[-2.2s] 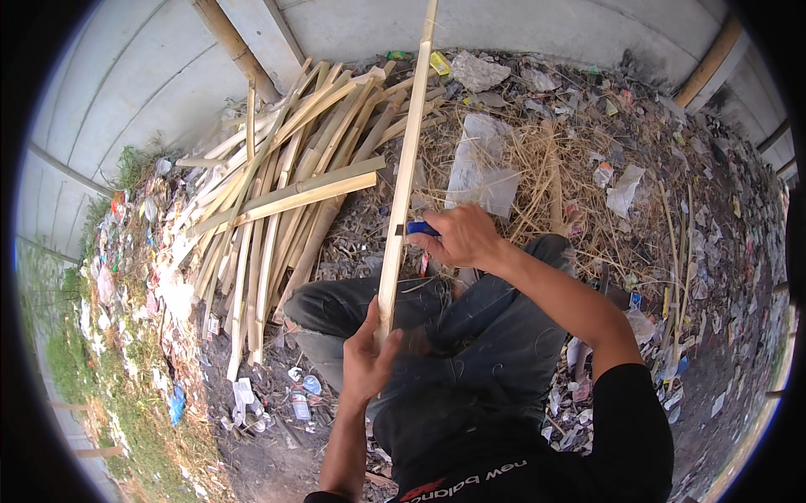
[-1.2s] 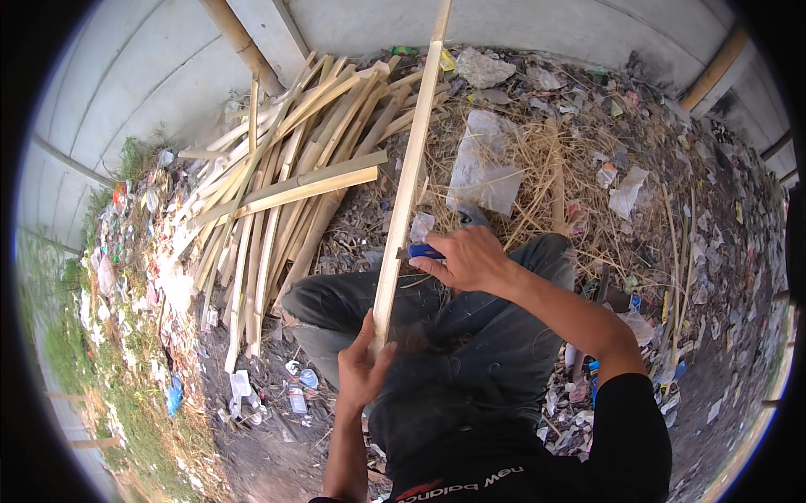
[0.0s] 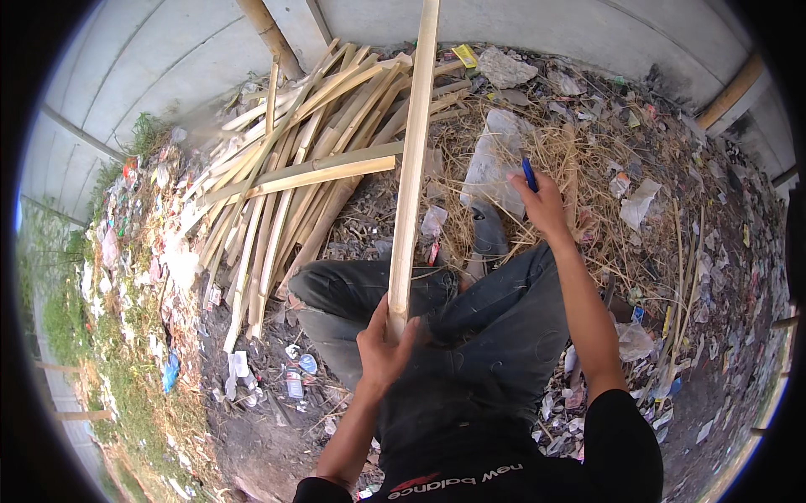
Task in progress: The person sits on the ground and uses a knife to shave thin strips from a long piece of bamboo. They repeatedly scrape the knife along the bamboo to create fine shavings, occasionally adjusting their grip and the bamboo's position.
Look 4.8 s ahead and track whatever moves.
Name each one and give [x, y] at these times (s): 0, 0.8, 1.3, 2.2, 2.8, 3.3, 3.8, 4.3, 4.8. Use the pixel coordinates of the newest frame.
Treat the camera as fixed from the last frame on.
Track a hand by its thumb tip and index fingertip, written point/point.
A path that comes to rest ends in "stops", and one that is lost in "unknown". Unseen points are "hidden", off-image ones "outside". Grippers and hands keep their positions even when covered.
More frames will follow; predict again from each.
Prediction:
long pale bamboo strip: [413, 163] [287, 261] [390, 324] [386, 335] [387, 326] [375, 337] [368, 336] [344, 341] [355, 334]
small blue-handled knife: [529, 174] [467, 269] [474, 245] [464, 247] [460, 240] [478, 264] [477, 269] [489, 273] [467, 266]
left hand: [415, 320]/[385, 290] [376, 319]/[346, 302] [392, 318]/[389, 325] [394, 320]/[385, 331] [391, 316]/[384, 329] [389, 320]/[384, 329] [387, 319]/[379, 326] [371, 314]/[361, 323] [377, 314]/[367, 322]
right hand: [510, 177]/[517, 189] [472, 275]/[454, 259] [466, 252]/[473, 237] [456, 252]/[474, 258] [453, 246]/[475, 248] [473, 285]/[497, 278] [476, 279]/[488, 276] [493, 281]/[501, 277] [467, 267]/[452, 256]

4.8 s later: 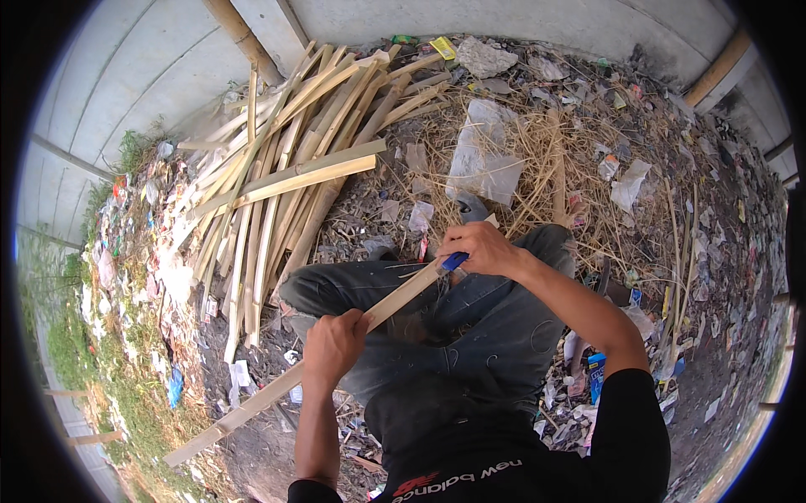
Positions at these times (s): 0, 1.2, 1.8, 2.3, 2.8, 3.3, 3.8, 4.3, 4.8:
long pale bamboo strip: [346, 337] [329, 268] [272, 160] [390, 38] [417, 33] [452, 21] [443, 19] [443, 24] [431, 23]
small blue-handled knife: [452, 262] [476, 223] [606, 259] [591, 303] stops
long dark machete: [602, 280] [602, 280] [597, 302] [595, 310] [605, 283] [550, 135] [526, 152] [497, 193] [491, 176]
left hand: [366, 315]/[358, 324] [357, 313]/[342, 293] [336, 125]/[333, 116] [461, 83]/[454, 77] [461, 49]/[443, 55] [481, 39]/[449, 44] [478, 38]/[451, 48] [475, 47]/[451, 59] [454, 38]/[436, 56]
right hand: [454, 261]/[438, 252] [469, 227]/[462, 217] [584, 258]/[584, 261] [568, 360]/[580, 354] [599, 301]/[588, 310] [526, 220]/[506, 233] [529, 191]/[511, 221] [502, 217]/[495, 244] [488, 218]/[486, 248]

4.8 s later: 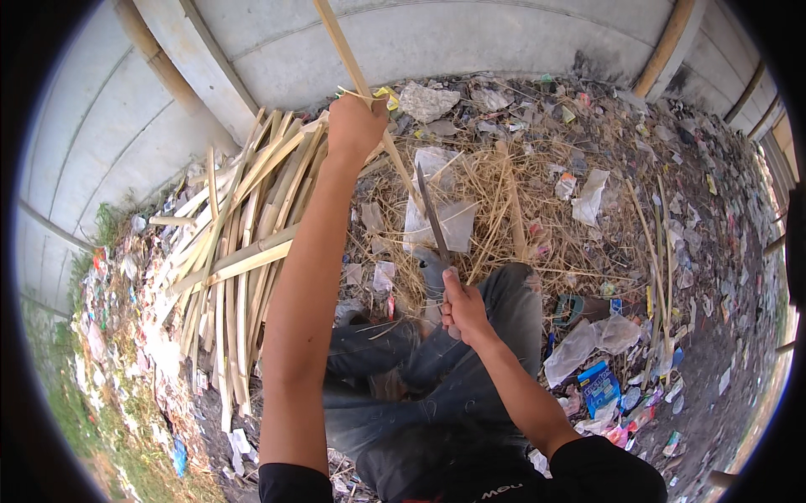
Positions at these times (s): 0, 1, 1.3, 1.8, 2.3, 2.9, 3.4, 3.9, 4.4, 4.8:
long pale bamboo strip: [361, 86] [366, 86] [375, 85] [351, 83] [353, 86] [329, 90] [284, 101] [289, 93] [275, 98] [243, 302]
long dark machete: [437, 235] [457, 249] [472, 207] [479, 179] [504, 170] [435, 250] [432, 253] [432, 247] [445, 253] [568, 249]
left hand: [385, 97]/[371, 119] [383, 100]/[373, 114] [394, 100]/[383, 115] [408, 119]/[398, 127] [411, 124]/[403, 131] [386, 116]/[380, 127] [348, 121]/[347, 132] [357, 119]/[357, 130] [354, 124]/[351, 134] [215, 296]/[229, 285]
right hand: [445, 272]/[448, 300] [462, 277]/[457, 307] [452, 289]/[445, 305] [460, 281]/[452, 301] [472, 278]/[464, 298] [436, 290]/[434, 318] [433, 286]/[434, 312] [444, 281]/[451, 308] [450, 282]/[452, 310] [565, 300]/[571, 308]

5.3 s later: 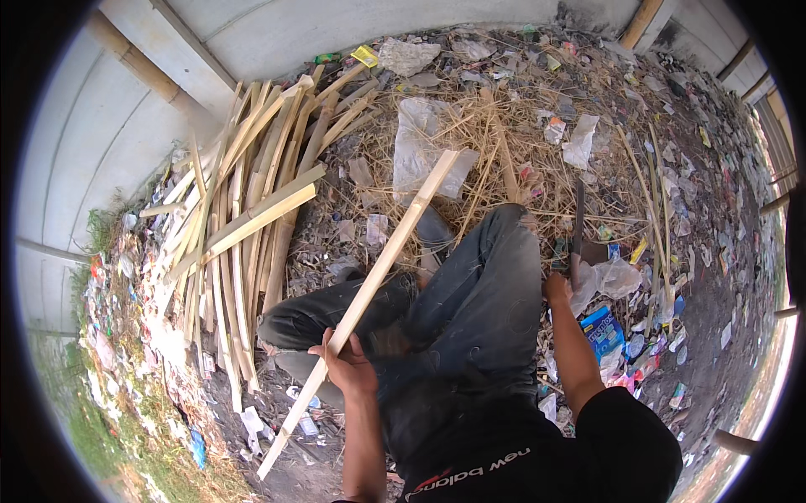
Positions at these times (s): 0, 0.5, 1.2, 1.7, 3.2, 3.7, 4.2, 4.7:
long pale bamboo strip: [359, 306] [389, 342] [397, 320] [388, 299] [382, 300] [373, 296] [377, 331] [363, 303]
small blue-handled knife: hidden hidden [442, 254] [427, 274] [423, 221] [398, 284] [499, 140] [435, 298]
left hand: [308, 350]/[327, 328] [392, 337]/[375, 317] [400, 323]/[390, 301] [380, 306]/[390, 294] [382, 310]/[378, 293] [370, 308]/[369, 287] [367, 351]/[373, 336] [351, 304]/[377, 301]
right hand: [545, 279]/[554, 276] [560, 275]/[569, 276] [424, 266]/[431, 259] [403, 297]/[411, 276] [425, 223]/[447, 228] [397, 284]/[421, 277] [497, 141]/[507, 165] [442, 325]/[466, 301]

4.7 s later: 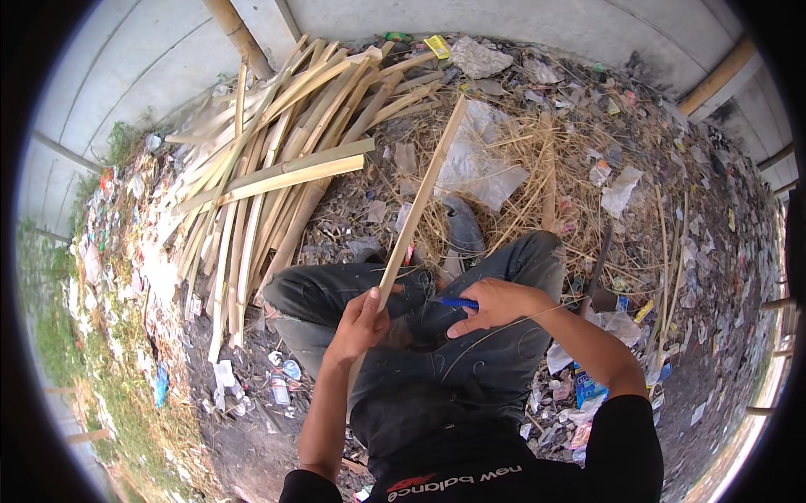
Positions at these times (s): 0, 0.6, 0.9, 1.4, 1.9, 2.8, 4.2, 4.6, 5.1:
long pale bamboo strip: [384, 289] [382, 279] [393, 284] [393, 301] [384, 315] [390, 306] [386, 316] [380, 311] [380, 312]
small blue-handled knife: [456, 303] [562, 168] [409, 279] [445, 230] [447, 235] [463, 204] [477, 190] [481, 211] [428, 248]
left hand: [373, 287]/[398, 290] [365, 286]/[396, 293] [375, 285]/[405, 296] [382, 297]/[411, 311] [373, 315]/[397, 325] [402, 289]/[405, 266] [388, 311]/[395, 291] [387, 300]/[395, 281] [388, 296]/[399, 280]
right hand: [458, 331]/[485, 314] [543, 172]/[554, 171] [411, 284]/[434, 277] [436, 241]/[457, 244] [448, 229]/[469, 230] [442, 211]/[447, 228] [471, 196]/[475, 212] [469, 221]/[473, 236] [421, 258]/[441, 250]

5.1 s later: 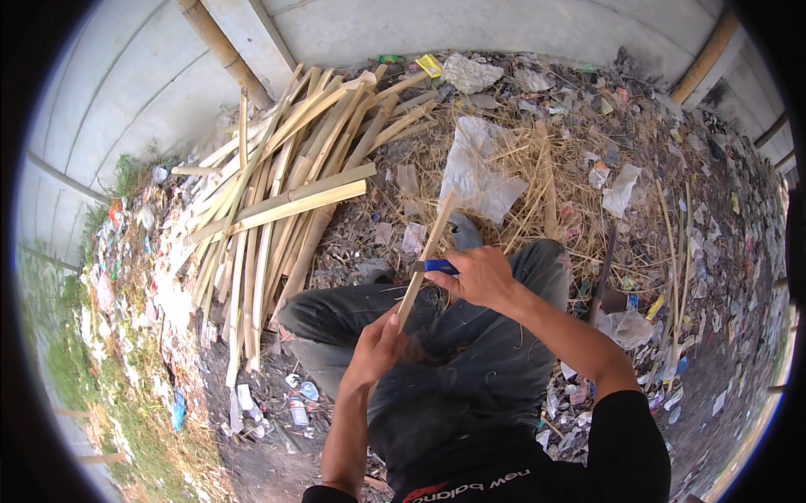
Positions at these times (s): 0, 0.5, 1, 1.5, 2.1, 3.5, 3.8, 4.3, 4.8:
long pale bamboo strip: [392, 329] [397, 361] [391, 342] [397, 336] [392, 338] [380, 353] [378, 354] [385, 343] [384, 337]
small blue-handled knife: [435, 265] [517, 169] [428, 263] [450, 210] [452, 198] [445, 233] [474, 215] [427, 289] [431, 277]
left hand: [398, 313]/[408, 297] [388, 339]/[415, 339] [384, 314]/[415, 313] [391, 309]/[420, 309] [387, 318]/[415, 319] [381, 335]/[403, 330] [375, 346]/[394, 338] [386, 340]/[390, 327] [387, 339]/[381, 315]
right hand: [428, 275]/[447, 266] [505, 168]/[514, 192] [421, 273]/[450, 271] [440, 218]/[468, 215] [460, 187]/[482, 207] [434, 245]/[463, 255] [457, 231]/[480, 242] [427, 277]/[456, 280] [430, 276]/[453, 275]

